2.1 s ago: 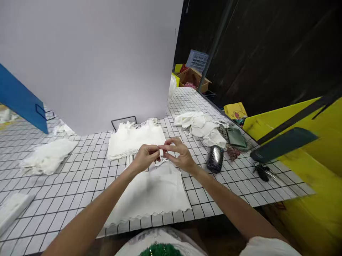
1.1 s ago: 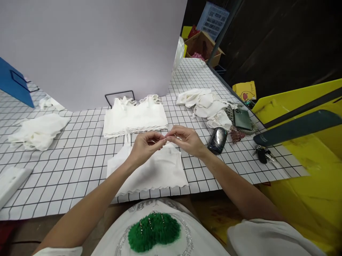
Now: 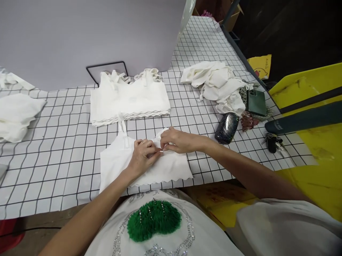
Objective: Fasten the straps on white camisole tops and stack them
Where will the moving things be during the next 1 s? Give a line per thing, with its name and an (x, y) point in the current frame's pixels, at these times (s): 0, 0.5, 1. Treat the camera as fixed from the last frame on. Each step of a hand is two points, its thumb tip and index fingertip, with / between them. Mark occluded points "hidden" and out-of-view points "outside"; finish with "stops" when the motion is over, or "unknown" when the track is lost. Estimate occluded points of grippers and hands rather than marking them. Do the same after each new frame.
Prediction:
right hand: (165, 146)/(166, 152) (161, 146)/(163, 152) (153, 115)/(161, 121)

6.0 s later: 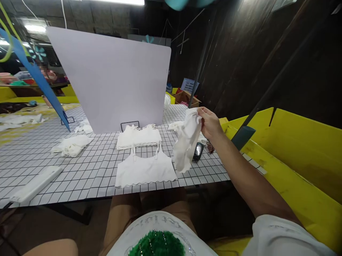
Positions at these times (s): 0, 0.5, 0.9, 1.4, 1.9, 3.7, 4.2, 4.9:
white camisole top: (187, 140) (181, 138) (178, 136) (163, 133) (155, 136) (140, 122) (132, 130) (144, 100)
right hand: (196, 107)/(198, 111) (188, 109)/(191, 113) (182, 108)/(184, 111) (171, 108)/(175, 109) (165, 120)/(168, 116) (150, 109)/(148, 104) (136, 112)/(138, 113) (165, 89)/(169, 89)

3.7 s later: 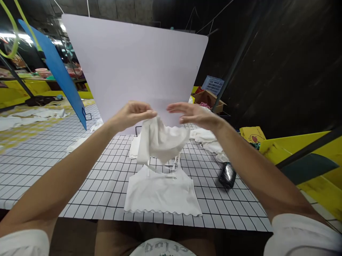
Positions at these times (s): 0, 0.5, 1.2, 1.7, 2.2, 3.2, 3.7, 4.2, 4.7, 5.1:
white camisole top: (162, 141) (151, 153) (166, 107) (162, 172) (162, 187) (160, 190) (162, 192) (160, 190) (160, 194) (159, 190)
left hand: (156, 114)/(147, 120) (154, 134)/(145, 137) (131, 97)/(129, 96) (133, 168)/(133, 170) (130, 202)/(135, 204) (144, 159)/(142, 162) (143, 151)/(142, 154) (152, 168)/(153, 171) stops
right hand: (177, 124)/(173, 115) (159, 129)/(160, 128) (197, 94)/(202, 94) (190, 170)/(191, 173) (199, 202)/(195, 205) (157, 159)/(155, 162) (147, 140)/(147, 141) (156, 169)/(153, 171) (140, 177)/(147, 179) (140, 194)/(145, 201)

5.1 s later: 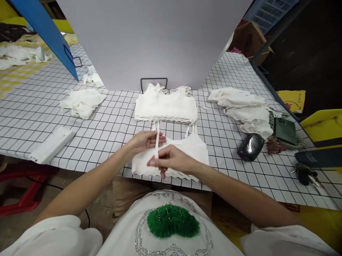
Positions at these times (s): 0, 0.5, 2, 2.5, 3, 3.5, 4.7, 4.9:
left hand: (158, 132)/(162, 134) (163, 135)/(161, 133) (150, 149)/(151, 151) (152, 148)/(151, 152) (151, 149)/(149, 152) (152, 149)/(149, 150) (190, 128)/(190, 121) (201, 125)/(195, 125)
right hand: (149, 167)/(154, 171) (162, 129)/(162, 128) (151, 144)/(154, 148) (151, 144)/(156, 148) (149, 143)/(151, 147) (148, 113)/(157, 117) (196, 119)/(191, 121) (202, 115)/(195, 117)

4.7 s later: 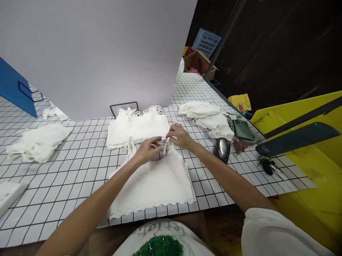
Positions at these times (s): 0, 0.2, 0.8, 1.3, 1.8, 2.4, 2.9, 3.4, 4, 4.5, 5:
left hand: (164, 147)/(164, 140) (173, 143)/(169, 143) (162, 141)/(162, 139) (168, 144)/(167, 145) (179, 163)/(181, 167) (178, 150)/(183, 154) (177, 175)/(176, 178) (166, 167)/(165, 165) (156, 171)/(157, 171) (158, 170)/(157, 174) (157, 170)/(157, 174)
right hand: (169, 136)/(165, 139) (173, 132)/(168, 135) (176, 125)/(172, 121) (181, 112)/(174, 111) (189, 195)/(184, 198) (174, 196)/(175, 198) (179, 163)/(182, 167) (174, 163)/(173, 165) (166, 160)/(166, 162) (159, 166)/(159, 171) (159, 168)/(159, 172)

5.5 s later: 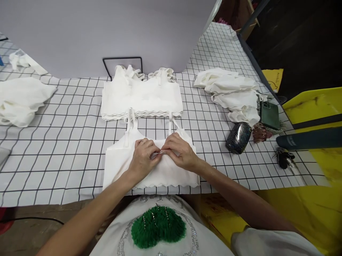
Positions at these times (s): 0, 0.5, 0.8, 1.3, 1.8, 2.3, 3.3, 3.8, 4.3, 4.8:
right hand: (164, 149)/(163, 153) (163, 149)/(162, 154) (163, 149)/(162, 153) (164, 149)/(162, 154) (163, 150)/(162, 154) (165, 149)/(162, 153) (165, 148)/(164, 152) (168, 147)/(164, 152) (169, 145)/(167, 150) (165, 149)/(163, 153)

